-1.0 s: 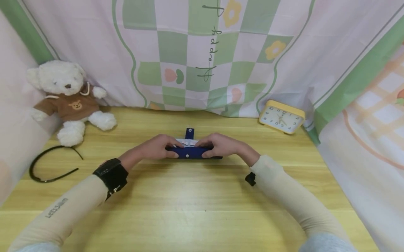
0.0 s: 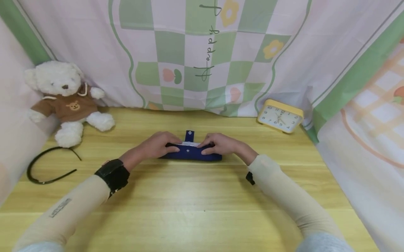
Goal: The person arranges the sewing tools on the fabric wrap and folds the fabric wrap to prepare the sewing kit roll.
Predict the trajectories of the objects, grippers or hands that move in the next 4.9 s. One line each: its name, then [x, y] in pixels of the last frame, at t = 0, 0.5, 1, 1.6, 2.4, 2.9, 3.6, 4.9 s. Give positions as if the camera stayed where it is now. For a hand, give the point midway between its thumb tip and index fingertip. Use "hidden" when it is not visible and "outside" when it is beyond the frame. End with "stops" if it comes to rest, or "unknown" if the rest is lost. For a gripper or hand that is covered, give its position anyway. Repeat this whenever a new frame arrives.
right hand: [208, 151] [205, 144] [199, 130] [198, 134] [197, 144] [196, 148] stops

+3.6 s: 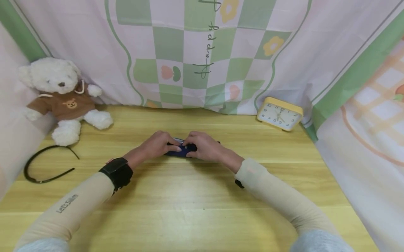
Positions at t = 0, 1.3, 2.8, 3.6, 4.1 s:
right hand: [192, 151] [194, 149] [197, 144] [197, 144] [195, 151]

